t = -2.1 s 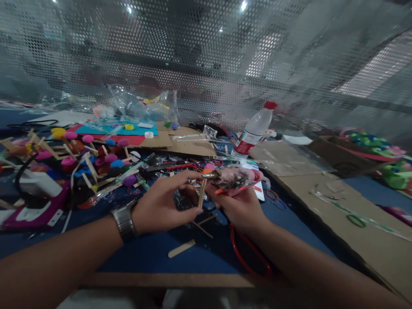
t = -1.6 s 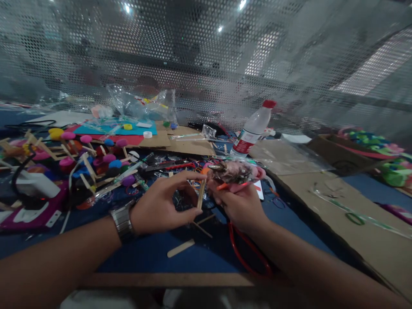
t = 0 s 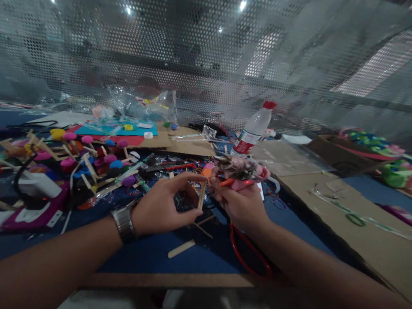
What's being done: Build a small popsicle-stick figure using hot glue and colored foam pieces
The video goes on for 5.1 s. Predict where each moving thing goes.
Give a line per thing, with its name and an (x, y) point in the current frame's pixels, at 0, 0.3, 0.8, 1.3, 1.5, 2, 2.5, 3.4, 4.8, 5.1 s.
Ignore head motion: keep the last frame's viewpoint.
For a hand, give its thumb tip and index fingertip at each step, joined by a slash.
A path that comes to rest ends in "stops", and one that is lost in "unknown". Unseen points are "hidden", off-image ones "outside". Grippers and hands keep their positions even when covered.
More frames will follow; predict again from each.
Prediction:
pink hot glue gun: (242, 171) (244, 169) (248, 168) (247, 165) (245, 168) (234, 175) (233, 178) stops
glued popsicle stick bundle: (202, 196) (202, 196) (203, 196) (200, 191) (193, 177) (189, 168) (189, 169) (190, 171) stops
left hand: (197, 211)/(209, 181) (198, 212)/(208, 182) (199, 212)/(208, 182) (198, 206)/(207, 177) (195, 192)/(196, 162) (195, 183)/(189, 153) (196, 188)/(190, 153) (198, 190)/(192, 154) (199, 194)/(195, 155) (199, 194)/(194, 156)

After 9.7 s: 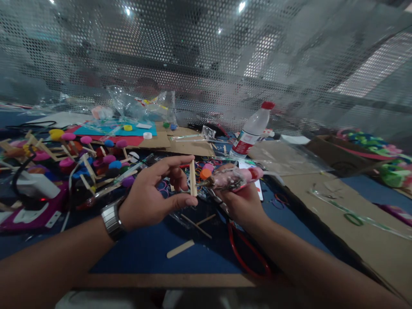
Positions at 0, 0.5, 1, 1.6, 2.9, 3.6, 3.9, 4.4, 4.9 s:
pink hot glue gun: (234, 179) (234, 178) (234, 178) (235, 177) (238, 174) (239, 172) (239, 172) (238, 172) (239, 161)
glued popsicle stick bundle: (193, 179) (194, 179) (194, 181) (195, 182) (197, 186) (199, 188) (199, 190) (200, 190) (169, 151)
left hand: (200, 201)/(197, 160) (201, 203)/(198, 160) (202, 207)/(198, 161) (200, 210)/(198, 161) (205, 217)/(204, 162) (205, 219)/(207, 164) (206, 220)/(207, 164) (205, 220)/(207, 164) (182, 165)/(173, 134)
right hand: (210, 188)/(218, 178) (211, 186)/(218, 178) (212, 186)/(218, 177) (213, 185)/(219, 177) (216, 183)/(218, 177) (218, 182)/(222, 178) (219, 182)/(223, 177) (218, 182)/(223, 178) (216, 164)/(218, 163)

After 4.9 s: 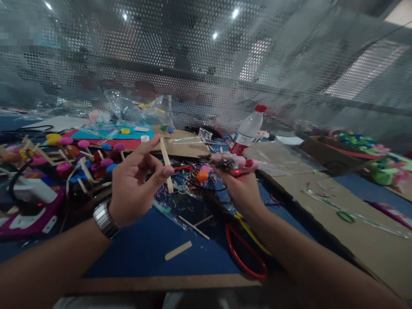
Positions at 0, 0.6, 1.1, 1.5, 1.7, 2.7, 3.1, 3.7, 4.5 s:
pink hot glue gun: (234, 163) (235, 155) (231, 161) (223, 167) (221, 176) (226, 187) (216, 225) (207, 229) (216, 219)
glued popsicle stick bundle: (165, 154) (175, 161) (175, 159) (160, 147) (158, 146) (162, 148) (164, 150) (165, 150) (170, 155)
left hand: (178, 168)/(169, 138) (184, 177)/(179, 141) (184, 175)/(177, 141) (171, 155)/(159, 137) (167, 153)/(157, 137) (174, 158)/(163, 140) (176, 159)/(166, 141) (174, 159)/(162, 141) (177, 163)/(169, 144)
right hand: (213, 166)/(215, 165) (217, 158)/(225, 167) (213, 165)/(219, 169) (205, 173)/(214, 174) (204, 176)/(215, 171) (202, 188)/(207, 181) (205, 223)/(206, 223) (202, 224)/(206, 225) (200, 221)/(209, 212)

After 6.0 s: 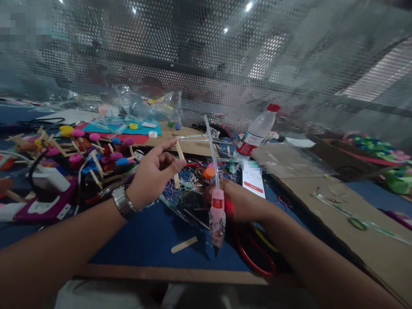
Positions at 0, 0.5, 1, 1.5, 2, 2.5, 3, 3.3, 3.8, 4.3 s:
pink hot glue gun: (218, 218) (229, 205) (238, 198) (241, 189) (232, 191) (233, 190) (247, 201) (245, 203) stops
glued popsicle stick bundle: (180, 152) (182, 154) (202, 180) (200, 176) (205, 182) (208, 187) (203, 179) (207, 181) stops
left hand: (189, 161)/(179, 141) (191, 164)/(182, 144) (206, 192)/(209, 170) (203, 190)/(206, 163) (208, 203)/(216, 169) (212, 208)/(218, 174) (206, 200)/(210, 163) (210, 203)/(215, 164) stops
right hand: (212, 210)/(220, 209) (210, 208)/(222, 200) (208, 201)/(225, 194) (206, 187)/(223, 184) (201, 191)/(218, 175) (204, 185)/(222, 175) (207, 196)/(223, 175) (205, 197)/(223, 178) (203, 200)/(219, 180) (202, 199)/(213, 183)

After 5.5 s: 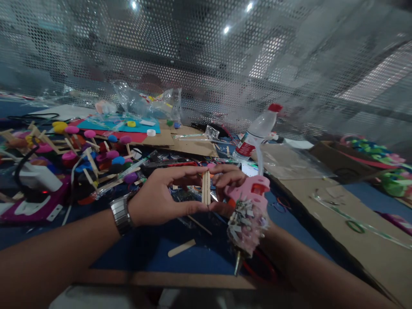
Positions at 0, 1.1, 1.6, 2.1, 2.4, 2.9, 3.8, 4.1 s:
pink hot glue gun: (248, 215) (244, 211) (245, 209) (246, 208) (241, 210) (240, 208) (235, 186) (232, 175)
glued popsicle stick bundle: (205, 188) (204, 190) (204, 187) (204, 188) (203, 195) (203, 196) (193, 172) (190, 167)
single short popsicle stick: (209, 188) (208, 190) (208, 187) (209, 188) (207, 195) (207, 196) (196, 172) (193, 167)
left hand: (209, 212)/(213, 170) (210, 211)/(213, 170) (209, 207)/(212, 169) (204, 200)/(209, 173) (202, 190)/(207, 185) (201, 191)/(208, 189) (196, 178)/(190, 183) (196, 174)/(187, 180)
right hand: (205, 205)/(217, 188) (204, 204)/(216, 189) (205, 202)/(217, 188) (206, 204)/(216, 186) (206, 206)/(212, 187) (205, 205)/(210, 187) (204, 196)/(210, 176) (206, 191)/(212, 170)

